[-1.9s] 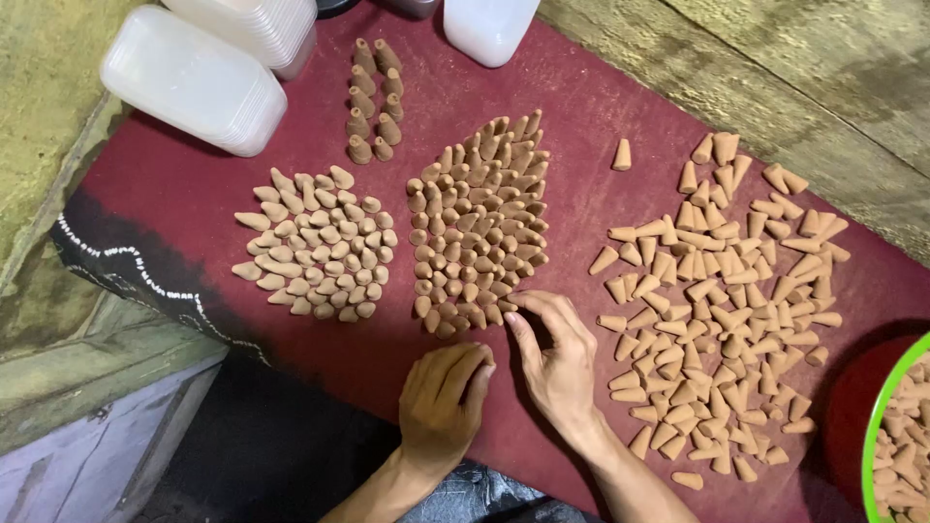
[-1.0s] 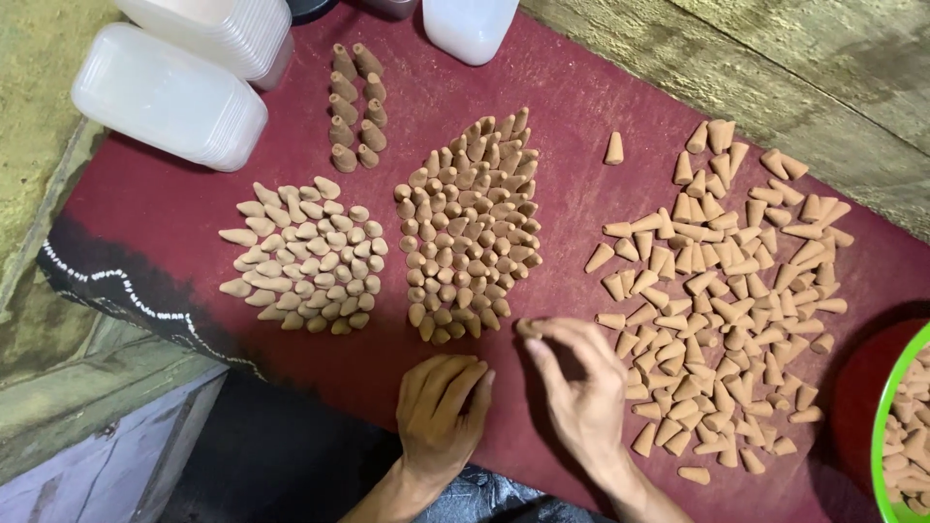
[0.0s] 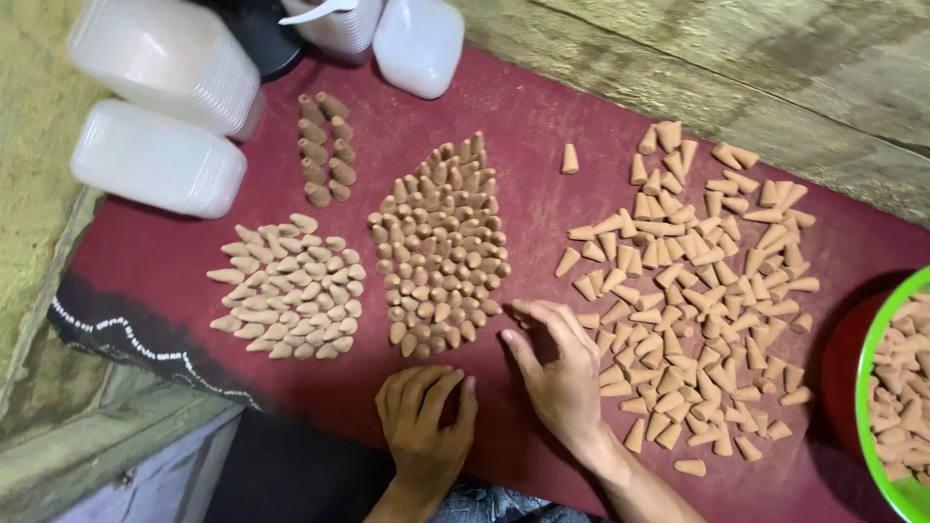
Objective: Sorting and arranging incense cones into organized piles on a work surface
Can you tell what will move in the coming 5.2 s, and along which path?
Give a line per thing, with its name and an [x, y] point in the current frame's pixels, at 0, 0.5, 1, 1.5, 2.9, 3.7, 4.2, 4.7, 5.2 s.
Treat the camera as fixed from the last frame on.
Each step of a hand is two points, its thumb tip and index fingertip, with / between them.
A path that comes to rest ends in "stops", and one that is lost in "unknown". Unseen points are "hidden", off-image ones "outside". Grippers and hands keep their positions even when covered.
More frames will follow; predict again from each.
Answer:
loose tan incense cones: [689, 298] [689, 298] [699, 306] [700, 312] [703, 312] [723, 312] [709, 307] [713, 308] [734, 304]
left hand: [466, 374]/[460, 374] [587, 378]/[585, 367] [682, 436]/[676, 366] [668, 407]/[672, 372] [660, 415]/[677, 393] [673, 397]/[679, 329] [669, 386]/[673, 334] [660, 380]/[664, 346] [724, 360]/[719, 308]
right hand: [506, 332]/[517, 304] [648, 401]/[663, 395] [672, 422]/[700, 412] [677, 417]/[696, 409] [668, 415]/[706, 404] [771, 431]/[778, 425] [713, 394]/[743, 390] [729, 389]/[727, 385] [782, 321]/[806, 298]

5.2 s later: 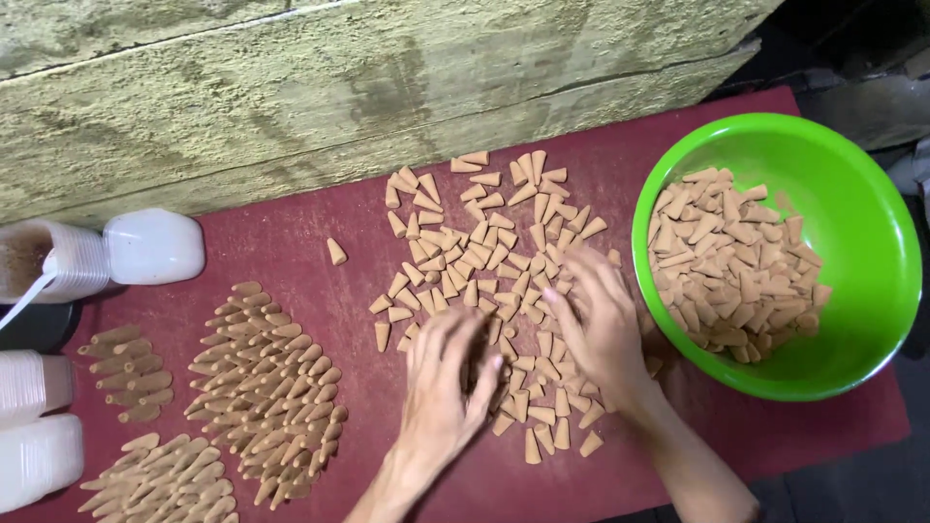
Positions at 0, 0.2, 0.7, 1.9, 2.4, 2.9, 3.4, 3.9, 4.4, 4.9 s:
left hand: [495, 362]/[479, 315] [474, 295]/[430, 252] [476, 279]/[447, 250] [417, 258]/[401, 249] [412, 256]/[394, 247] [439, 274]/[433, 261] [412, 364]/[410, 345] [324, 498]/[311, 489] [312, 507]/[295, 506] [315, 498]/[293, 496]
right hand: [546, 289]/[558, 256] [538, 244]/[569, 205] [536, 218]/[544, 206] [441, 185]/[441, 188] [444, 207]/[448, 200] [435, 256]/[433, 242] [467, 339]/[432, 294] [332, 409]/[334, 392] [325, 403]/[330, 375] [320, 436]/[315, 407]

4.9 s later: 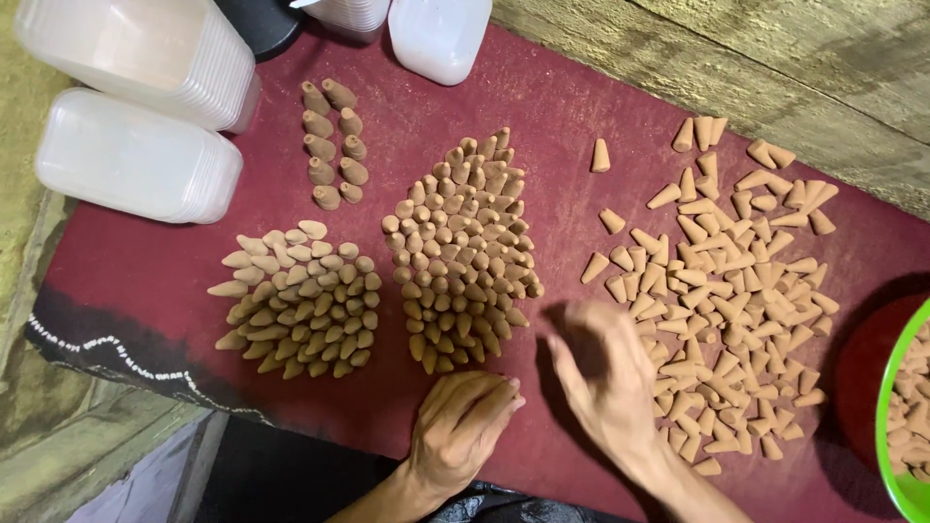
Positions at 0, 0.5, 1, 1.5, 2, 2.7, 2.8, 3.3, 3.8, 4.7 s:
brown incense cone: hidden [550, 391] [543, 319] [532, 310] stops
left hand: [520, 398]/[514, 387] [554, 409]/[543, 394] [457, 396]/[440, 398] [446, 378]/[425, 377] [450, 377]/[429, 371] [448, 375]/[424, 371] stops
right hand: [552, 341]/[566, 311] [551, 398]/[552, 381] [539, 331]/[549, 314] [530, 325]/[544, 303] [533, 323]/[545, 305] [512, 397]/[516, 384] [488, 414]/[492, 395] [464, 399]/[472, 373] [467, 400]/[486, 363] [461, 391]/[473, 352]

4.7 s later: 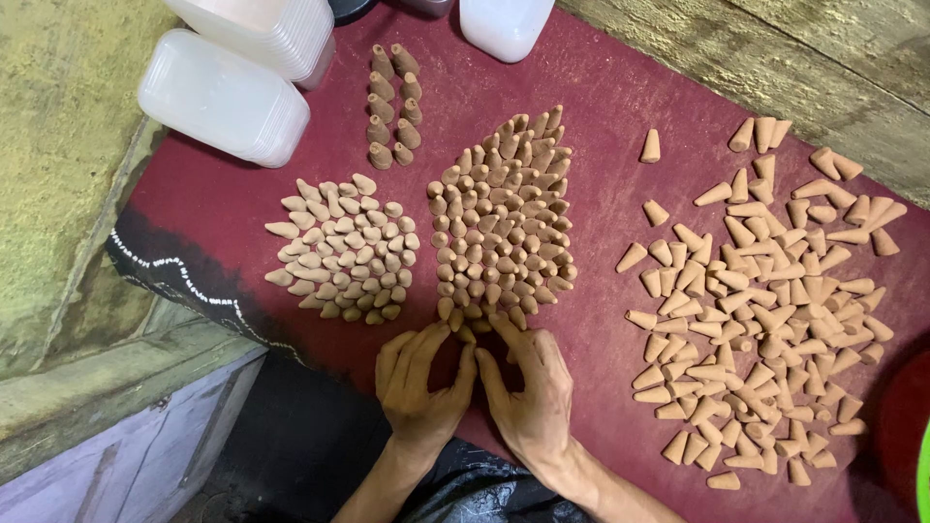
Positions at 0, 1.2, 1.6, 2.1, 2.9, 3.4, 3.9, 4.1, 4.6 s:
right hand: [482, 353]/[499, 316] [509, 345]/[523, 321] [516, 336]/[525, 315] [529, 339]/[544, 316] [531, 326]/[542, 308] [551, 315]/[562, 302] [547, 316]/[558, 300] [562, 312]/[584, 293] [561, 299]/[574, 287]

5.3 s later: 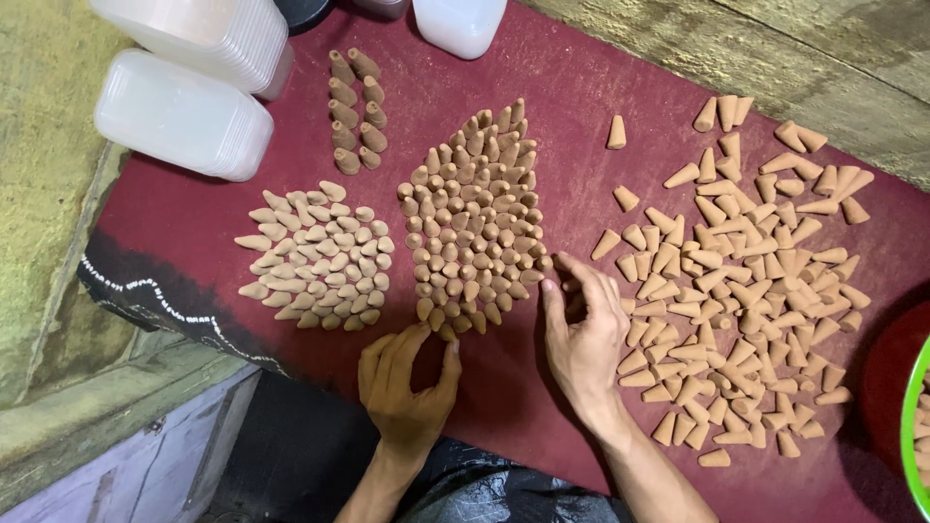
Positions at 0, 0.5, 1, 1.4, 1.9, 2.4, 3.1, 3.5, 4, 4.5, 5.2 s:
left hand: [448, 338]/[426, 326] [450, 338]/[427, 330] [448, 339]/[426, 331] [448, 343]/[427, 334] [437, 355]/[419, 335] [439, 351]/[428, 333] [442, 348]/[429, 336] [458, 367]/[451, 361] [658, 337]/[655, 287] [641, 283]/[642, 251] [649, 286]/[662, 270]
right hand: [545, 284]/[561, 258] [543, 286]/[559, 262] [544, 303]/[559, 276] [502, 358]/[512, 333] [468, 366]/[468, 346] [467, 366]/[465, 341] [483, 371]/[480, 357] [577, 371]/[585, 355] [705, 357]/[707, 338] [672, 352]/[684, 334] [713, 292]/[725, 272]

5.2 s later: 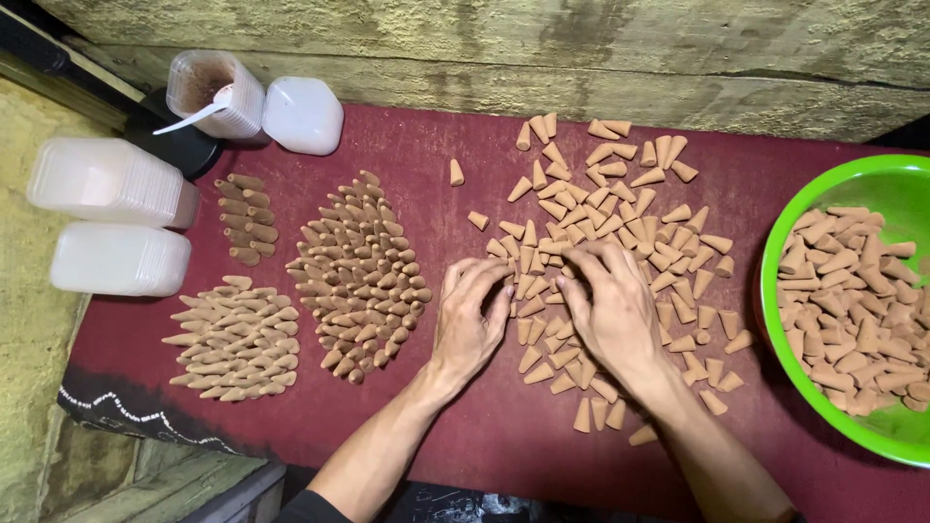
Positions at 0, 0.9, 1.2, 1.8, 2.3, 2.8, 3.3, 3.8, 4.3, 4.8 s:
loose tan incense cones: [610, 276] [610, 275] [613, 277] [616, 280] [608, 283] [608, 301] [597, 296] [609, 303] [623, 294] [623, 294]
brown incense cone: hidden hidden hidden hidden hidden hidden hidden [639, 197] [466, 287] [422, 296]
tan incense cone: hidden hidden hidden hidden hidden hidden hidden hidden [419, 365] [365, 404]
left hand: [510, 289]/[514, 271] [514, 290]/[512, 271] [518, 288]/[508, 256] [558, 276]/[528, 227] [585, 307]/[559, 238] [589, 196]/[590, 166] [589, 140]/[592, 138] [589, 160]/[589, 141] [424, 371]/[418, 358] [374, 402]/[359, 398]
right hand: [561, 278]/[566, 258] [593, 259]/[605, 244] [543, 275]/[545, 260] [564, 273]/[571, 254] [607, 236]/[614, 226] [627, 166]/[623, 147] [644, 175]/[643, 154] [621, 202]/[630, 177] [467, 291]/[465, 278] [424, 301]/[421, 288]

